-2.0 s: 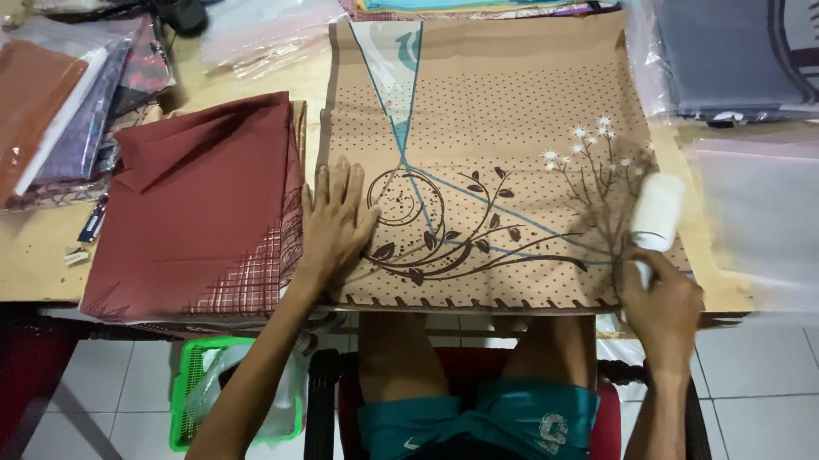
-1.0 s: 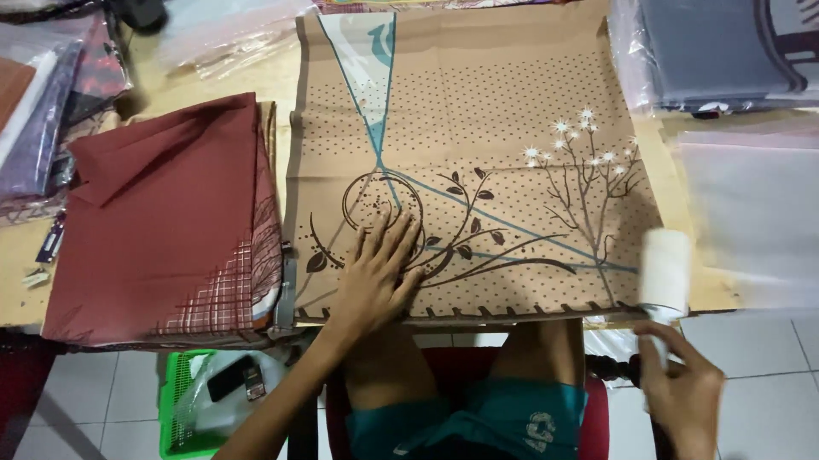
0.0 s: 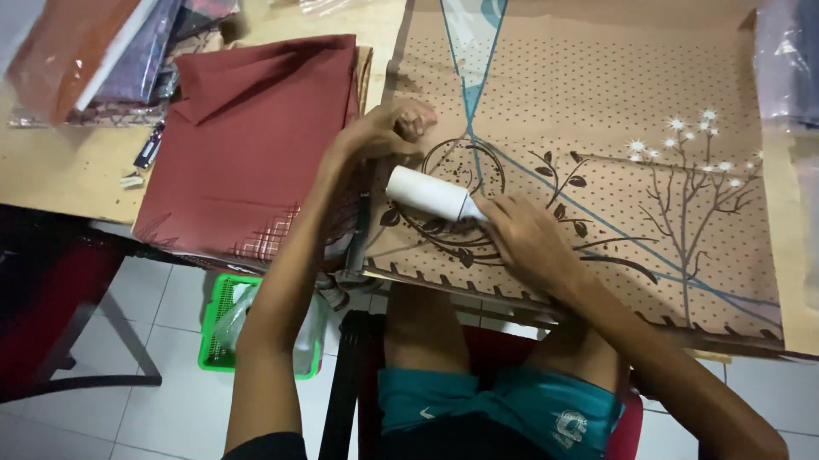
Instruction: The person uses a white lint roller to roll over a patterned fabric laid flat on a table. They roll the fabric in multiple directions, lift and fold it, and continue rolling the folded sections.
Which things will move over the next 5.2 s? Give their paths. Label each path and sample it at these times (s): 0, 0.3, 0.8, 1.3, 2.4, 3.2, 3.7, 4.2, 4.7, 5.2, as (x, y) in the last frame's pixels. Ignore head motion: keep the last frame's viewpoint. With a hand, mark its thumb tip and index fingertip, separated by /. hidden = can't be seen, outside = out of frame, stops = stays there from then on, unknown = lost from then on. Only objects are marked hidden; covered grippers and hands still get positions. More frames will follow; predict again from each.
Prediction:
white lint roller: (438, 198) (417, 273) (525, 267) (578, 280) (682, 298) (660, 299) (786, 292) (653, 216) outside (481, 181)
left hand: (424, 149)/(434, 120) (421, 157)/(437, 114) (438, 184)/(450, 148) (477, 262)/(473, 198) (478, 266)/(475, 196) (479, 266)/(477, 195) (499, 236)/(485, 178) (549, 219)/(565, 136) (554, 216)/(563, 131) (443, 129)/(454, 115)
right hand: (484, 227)/(481, 216) (471, 301)/(466, 287) (526, 340)/(517, 341) (582, 338)/(561, 329) (661, 363)/(653, 350) (662, 371)/(639, 361) (744, 366)/(711, 341) (642, 278)/(628, 260) outside (520, 211)/(517, 185)

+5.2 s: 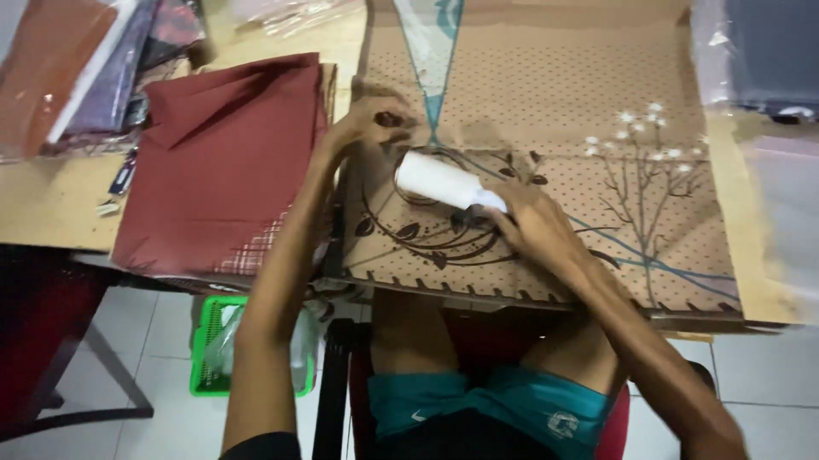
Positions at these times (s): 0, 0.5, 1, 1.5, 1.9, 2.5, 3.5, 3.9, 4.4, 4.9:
white lint roller: (448, 184) (422, 324) (532, 170) (502, 284) (509, 299) (386, 189) (475, 288) (620, 276) (725, 307) (764, 305)
left hand: (411, 137)/(420, 123) (408, 155)/(427, 117) (489, 102)/(513, 88) (515, 128)/(532, 101) (487, 106)/(499, 76) (376, 140)/(394, 112) (448, 249)/(448, 197) (450, 249)/(444, 192) stops
right hand: (487, 210)/(482, 185) (482, 329)/(463, 309) (575, 193)/(569, 166) (564, 306)/(548, 287) (581, 320)/(558, 290) (421, 202)/(413, 195) (495, 346)/(498, 333) (613, 341)/(620, 330) (698, 376)/(700, 368) (738, 359)/(724, 359)

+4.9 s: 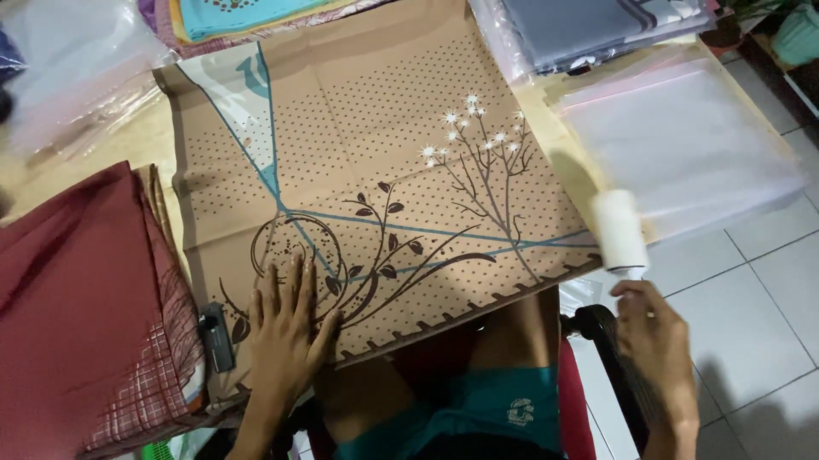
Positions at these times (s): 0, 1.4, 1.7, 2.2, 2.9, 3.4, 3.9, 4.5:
white lint roller: (622, 243) (585, 161) (501, 245) (638, 241) (647, 253) (638, 253) (521, 276) (586, 248)
left hand: (338, 314)/(309, 260) (391, 236)/(361, 164) (389, 238)/(360, 166) (389, 235)/(358, 164) (386, 232)/(358, 164) (385, 233)/(356, 164) (386, 235)/(357, 165) (412, 236)/(385, 169)
right hand: (623, 297)/(613, 302) (595, 212)/(573, 207) (521, 308)/(505, 295) (635, 307)/(618, 294) (640, 323)/(619, 312) (637, 313)/(618, 303) (549, 332)/(529, 334) (590, 316)/(563, 308)

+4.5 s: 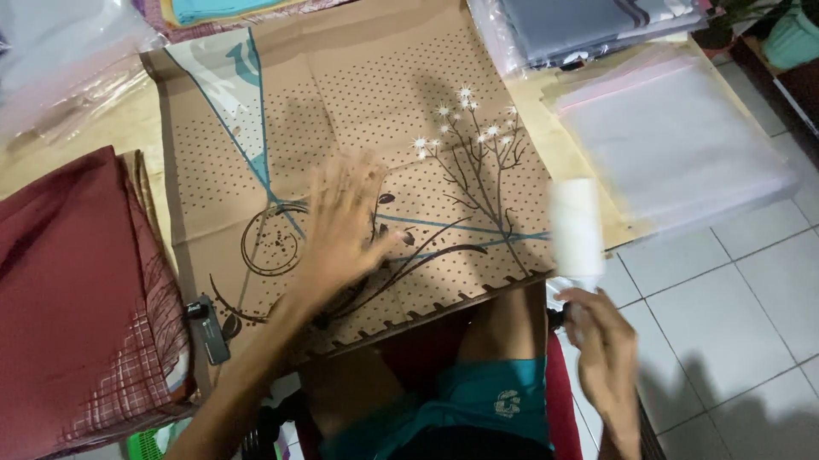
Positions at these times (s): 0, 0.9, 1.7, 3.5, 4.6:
white lint roller: (578, 243) (564, 159) (595, 156) (662, 243) (390, 187)
tan patterned fabric: (356, 176) (356, 176) (356, 176) (404, 151) (370, 367)
left hand: (405, 229)/(379, 161) (438, 300)/(478, 274) (461, 328)/(476, 274) outside unknown
right hand: (581, 310)/(555, 302) (578, 207)/(557, 197) (598, 214)/(576, 200) (597, 289)/(618, 285) (396, 345)/(377, 334)

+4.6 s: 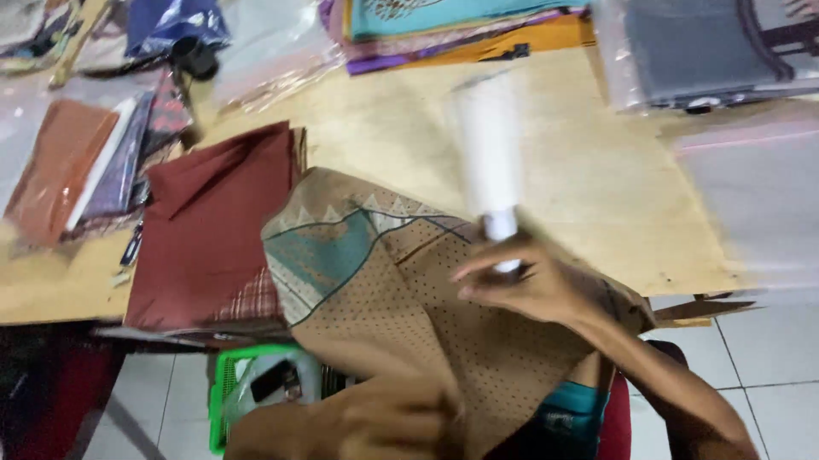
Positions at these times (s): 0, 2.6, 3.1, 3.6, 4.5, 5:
white lint roller: (493, 164) (454, 204) outside (657, 188) (552, 88) (615, 91)
tan patterned fabric: (435, 319) (426, 370) outside (489, 421) (490, 239) (457, 243)
right hand: (467, 293)/(454, 276) (479, 312)/(480, 291) outside outside (550, 158)/(570, 153) (614, 163)/(608, 157)

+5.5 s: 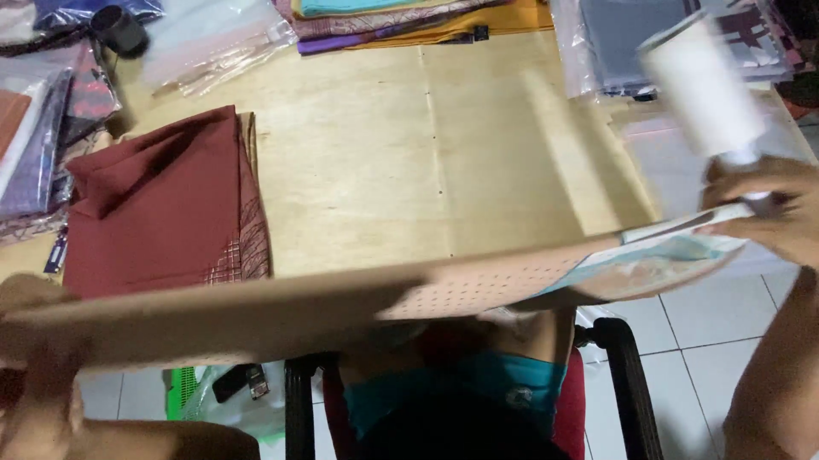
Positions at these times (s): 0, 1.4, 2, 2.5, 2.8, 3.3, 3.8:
white lint roller: (712, 105) hidden (663, 115) (629, 131) (662, 133) (671, 119) (702, 115)
tan patterned fabric: (416, 296) (453, 211) (445, 249) (462, 247) (460, 246) stops
left hand: (76, 315)/(58, 328) (262, 141)/(252, 126) (321, 300)/(300, 288) (323, 217)/(295, 214) (307, 188)/(298, 190) (289, 185)/(282, 180) (273, 178)/(272, 169)
right hand: (693, 232)/(706, 217) (626, 82)/(642, 91) (582, 180)/(595, 174) (555, 188)/(584, 165) (577, 186)/(614, 157) (608, 176)/(615, 150) (629, 167)/(649, 145)

